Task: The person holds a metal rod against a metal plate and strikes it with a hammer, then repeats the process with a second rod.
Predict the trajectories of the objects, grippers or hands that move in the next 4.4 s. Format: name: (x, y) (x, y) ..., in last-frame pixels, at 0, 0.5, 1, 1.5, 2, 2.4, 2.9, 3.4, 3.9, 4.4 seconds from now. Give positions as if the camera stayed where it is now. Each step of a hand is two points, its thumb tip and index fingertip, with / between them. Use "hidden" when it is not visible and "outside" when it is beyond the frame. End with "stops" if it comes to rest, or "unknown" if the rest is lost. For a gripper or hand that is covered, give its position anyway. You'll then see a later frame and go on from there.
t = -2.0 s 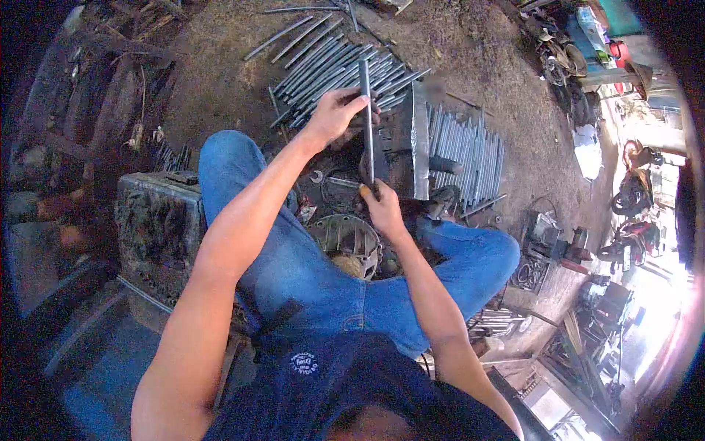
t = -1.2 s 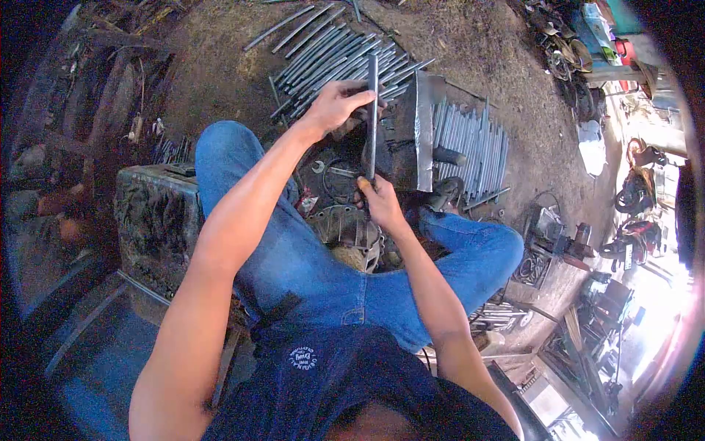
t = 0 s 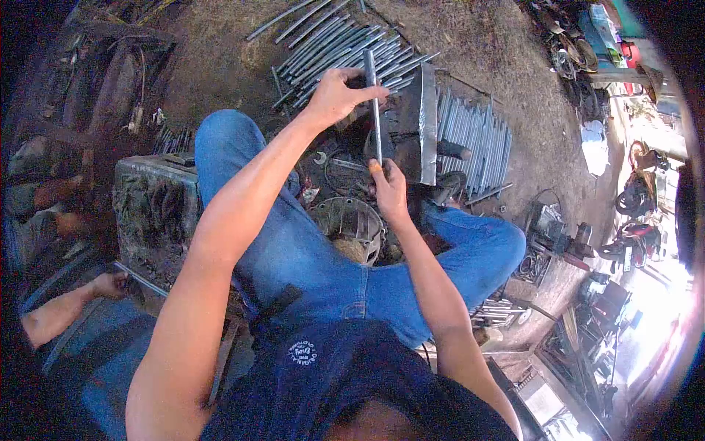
straight steel rod: (376, 110) (381, 110) (379, 109) (374, 138) (431, 102) (456, 142) (455, 144) (449, 143) (450, 152) (446, 149)
left hand: (385, 93)/(379, 90) (380, 90)/(380, 90) (382, 88)/(376, 87) (371, 154)/(380, 134) (401, 128)/(382, 128) (403, 158)/(393, 168) (406, 161)/(402, 161) (402, 155)/(398, 160) (404, 168)/(402, 165) (405, 167)/(403, 165)
right hand: (372, 161)/(371, 170) (376, 160)/(372, 173) (381, 157)/(373, 168) (408, 164)/(418, 169) (456, 149)/(446, 147) (477, 154)/(466, 137) (470, 151)/(461, 142) (457, 147)/(450, 139) (459, 146)/(453, 145) (450, 150)/(449, 145)

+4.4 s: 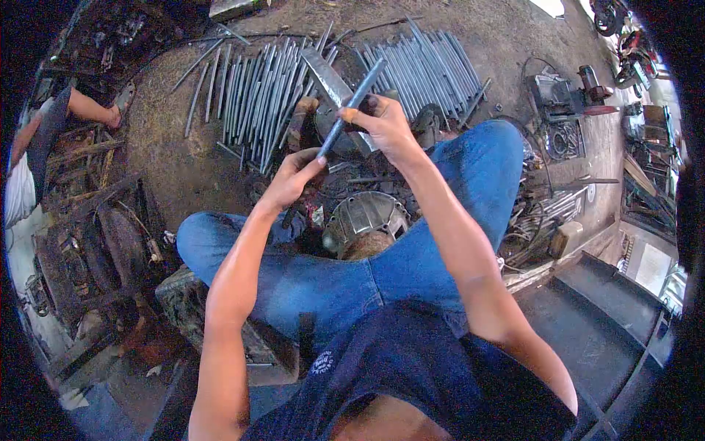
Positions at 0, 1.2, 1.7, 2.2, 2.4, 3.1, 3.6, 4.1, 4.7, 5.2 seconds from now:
straight steel rod: (347, 115) (318, 128) (317, 127) (321, 111) (317, 108) (306, 117) (313, 126) (317, 118) (310, 132) (319, 129)
ball-peen hammer with black wrapped handle: (388, 98) (388, 98) (388, 98) (380, 103) (379, 106) (400, 120) (407, 105) (366, 135) (363, 137) (359, 138)
left hand: (325, 159)/(329, 155) (312, 153)/(307, 166) (311, 151)/(305, 170) (309, 134)/(309, 153) (303, 130)/(300, 144) (307, 138)/(310, 143) (314, 145)/(318, 148) (319, 139)/(327, 147) (307, 154)/(317, 166) (317, 152)/(328, 165)
right hand: (343, 115)/(343, 110) (410, 78)/(395, 89) (382, 72)/(394, 84) (370, 96)/(381, 90) (366, 101)/(384, 96) (384, 121)/(393, 130) (386, 117)/(396, 132) (342, 151)/(347, 162) (350, 130)/(349, 157) (357, 127)/(350, 145)

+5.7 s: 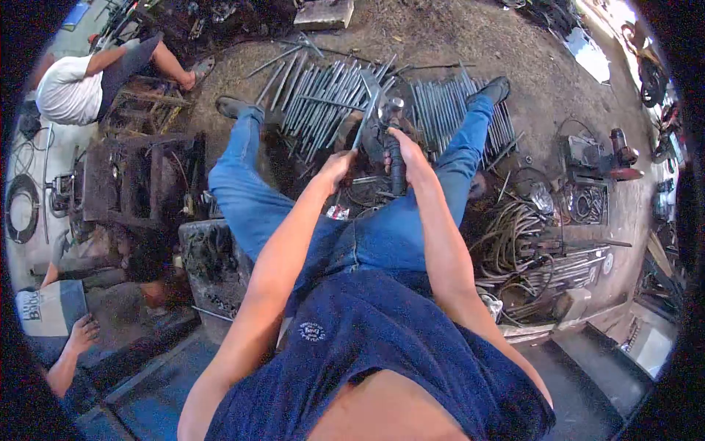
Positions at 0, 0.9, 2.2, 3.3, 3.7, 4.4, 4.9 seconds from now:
straight steel rod: (359, 132) (356, 144) stops
ball-peen hammer with black wrapped handle: (394, 143) (393, 149) (402, 132) (399, 139) (404, 105) (399, 135) (391, 134)
left hand: (357, 152)/(361, 161) (342, 164)/(340, 173) (341, 172)/(335, 182) (336, 172)/(332, 183) (338, 172)/(329, 181) (338, 176)/(334, 184) (338, 168)/(333, 174)
right hand: (392, 129)/(386, 143) (396, 128)/(386, 151) (405, 110)/(395, 137) (406, 119)/(394, 144) (419, 89)/(400, 111) (405, 113)/(394, 138) (398, 111)/(385, 137)

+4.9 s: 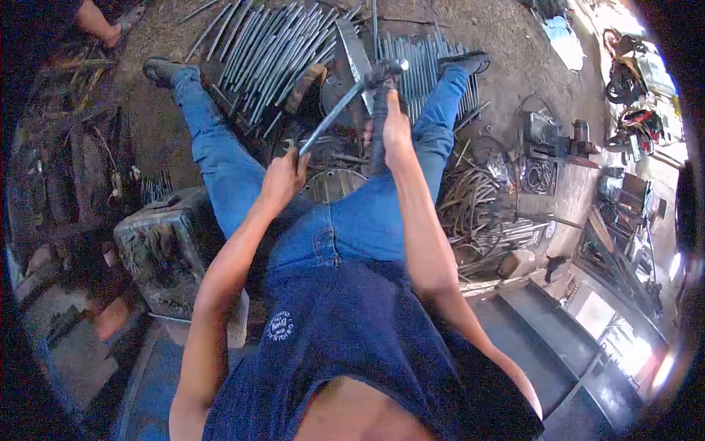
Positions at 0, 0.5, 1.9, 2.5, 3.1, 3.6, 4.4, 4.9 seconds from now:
ball-peen hammer with black wrapped handle: (381, 112) (399, 125) (522, 69) (383, 146) (383, 147) (379, 145) (366, 151) (528, 64)
left hand: (307, 147)/(298, 152) (313, 158)/(303, 154) (307, 157)/(300, 154) (306, 157)/(298, 156) (309, 159)/(302, 156) stops
right hand: (396, 87)/(373, 114) (412, 104)/(391, 130) (565, 83)/(497, 61) (389, 130)/(371, 151) (392, 130)/(373, 146) (380, 130)/(369, 149) (365, 135)/(359, 152) (585, 68)/(504, 43)

